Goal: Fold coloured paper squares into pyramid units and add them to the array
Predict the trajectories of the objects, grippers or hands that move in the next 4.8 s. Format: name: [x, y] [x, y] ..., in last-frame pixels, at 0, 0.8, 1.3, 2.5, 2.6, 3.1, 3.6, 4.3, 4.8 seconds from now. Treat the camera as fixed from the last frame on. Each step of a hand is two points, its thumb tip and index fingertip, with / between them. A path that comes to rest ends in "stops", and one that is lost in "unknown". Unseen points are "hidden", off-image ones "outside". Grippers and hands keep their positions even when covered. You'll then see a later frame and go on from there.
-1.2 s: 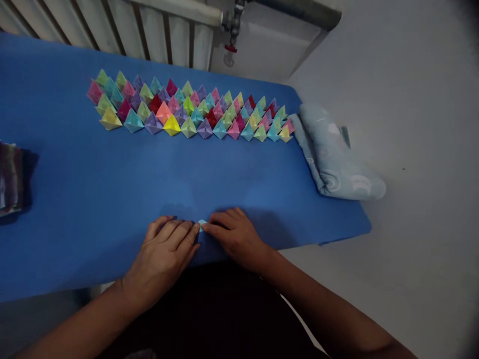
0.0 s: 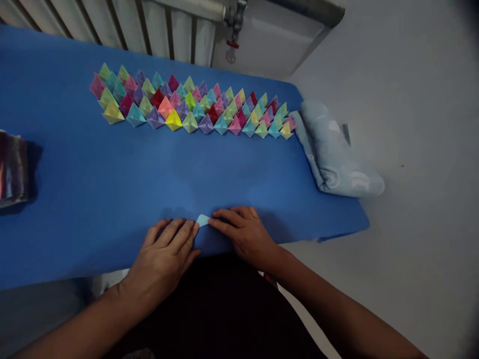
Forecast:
light blue origami pyramid unit: [203, 220] [207, 219] [200, 199] [183, 132] [182, 132] [179, 135] [178, 142] [180, 145] [180, 147]
left hand: [195, 245]/[201, 226] [199, 226]/[206, 217] [194, 204]/[201, 200] [181, 128]/[181, 130] [180, 129]/[181, 126] [176, 123]/[177, 126] [179, 130]/[178, 128] [178, 138]/[181, 140] [177, 140]/[178, 144]
right hand: [226, 231]/[208, 221] [218, 233]/[199, 226] [229, 208]/[219, 206] [187, 130]/[185, 129] [187, 130]/[186, 131] [191, 139]/[180, 138] [192, 131]/[184, 128] [183, 142]/[180, 144] [185, 145]/[183, 149]

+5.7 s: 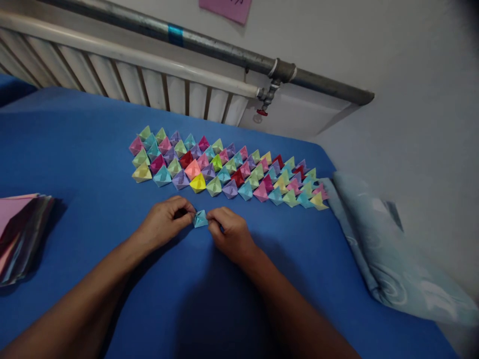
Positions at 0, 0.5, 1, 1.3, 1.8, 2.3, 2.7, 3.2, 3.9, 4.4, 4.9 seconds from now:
light blue origami pyramid unit: [201, 219] [201, 218] [198, 213] [199, 218] [199, 222] [202, 227] [202, 228] [201, 230] [194, 211] [198, 215] [197, 224]
left hand: [194, 214]/[194, 217] [199, 213]/[194, 210] [199, 212]/[195, 202] [199, 216]/[202, 210] [200, 220]/[205, 214] [200, 219]/[197, 228] [200, 218]/[196, 227] [199, 219]/[195, 226] [191, 209]/[191, 201] [194, 201]/[196, 201] [198, 216]/[200, 214]
right hand: [213, 221]/[204, 222] [213, 225]/[202, 223] [211, 223]/[202, 225] [203, 221]/[203, 229] [205, 220]/[204, 216] [208, 217]/[205, 223] [208, 218]/[203, 223] [206, 218]/[201, 223] [196, 226]/[203, 211] [211, 214]/[209, 216] [206, 217]/[207, 211]

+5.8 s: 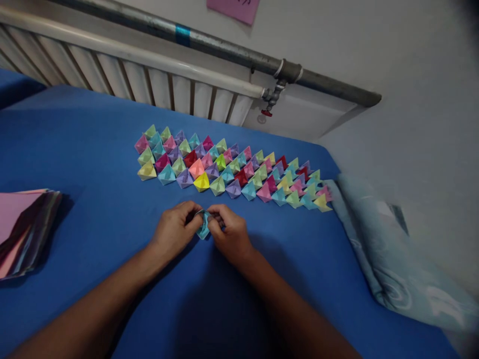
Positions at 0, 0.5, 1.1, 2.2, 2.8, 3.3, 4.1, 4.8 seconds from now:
left hand: [202, 214]/[204, 216] [202, 216]/[203, 219] [204, 216]/[202, 218] [190, 222]/[197, 224] [187, 228]/[196, 229] [186, 229]/[199, 224] [187, 227]/[198, 225] [198, 234]/[193, 231]
right hand: [211, 216]/[204, 214] [212, 216]/[207, 222] [209, 216]/[210, 222] [214, 224]/[203, 226] [213, 230]/[201, 226] [213, 229]/[200, 222] [210, 229]/[201, 223] [239, 244]/[231, 245]

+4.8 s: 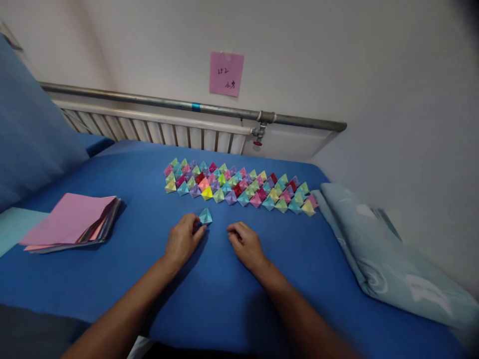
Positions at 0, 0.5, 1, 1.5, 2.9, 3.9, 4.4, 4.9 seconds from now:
light blue origami pyramid unit: [205, 216] [207, 215] [156, 181] [160, 178] stops
left hand: [203, 225]/[200, 223] [205, 223]/[206, 223] [152, 186]/[153, 189] [156, 181]/[158, 183] [158, 180]/[158, 178] [149, 182]/[151, 177] unknown

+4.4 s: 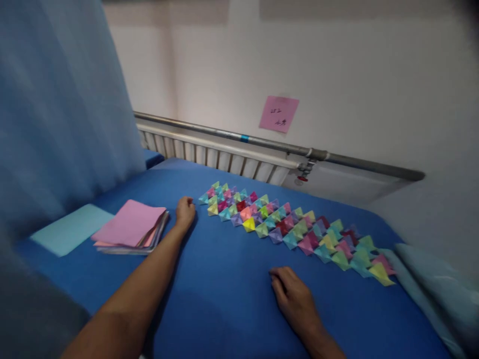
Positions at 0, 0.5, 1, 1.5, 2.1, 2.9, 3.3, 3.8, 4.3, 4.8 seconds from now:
pink paper square: [130, 222] [130, 222] [131, 223] [200, 252] outside outside outside outside [273, 336] [258, 340]
right hand: [275, 274]/[267, 275] [272, 279]/[264, 278] [273, 281]/[265, 279] [276, 287]/[267, 286] outside outside outside outside outside outside/[279, 329]

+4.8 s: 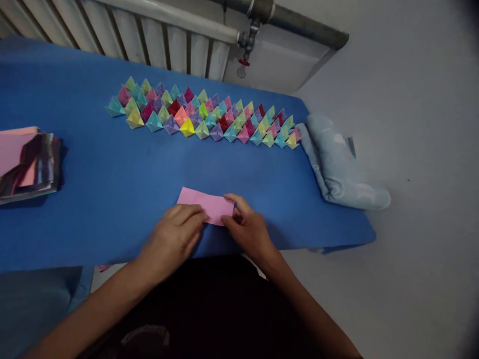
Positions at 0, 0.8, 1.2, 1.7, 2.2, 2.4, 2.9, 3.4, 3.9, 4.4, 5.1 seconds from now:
pink paper square: [205, 207] [202, 214] [200, 211] [200, 208] [201, 207] [201, 207] [201, 207] [200, 208] [197, 207] [198, 209] [220, 232]
left hand: [199, 223]/[209, 216] [203, 231]/[208, 228] [205, 228]/[207, 224] [207, 220]/[205, 224] [206, 218]/[204, 222] [206, 219]/[202, 221] [206, 219]/[200, 221] [202, 220]/[198, 221] [221, 236]/[223, 221] [202, 240]/[203, 226] [205, 234]/[201, 243]
right hand: [225, 217]/[221, 196] [230, 227]/[219, 224] [231, 223]/[225, 218] [227, 216]/[227, 219] [228, 216]/[230, 219] [229, 214]/[231, 218] [229, 213]/[231, 218] [228, 214]/[232, 216] [228, 214]/[232, 215] [229, 218]/[228, 220] [230, 241]/[233, 195]

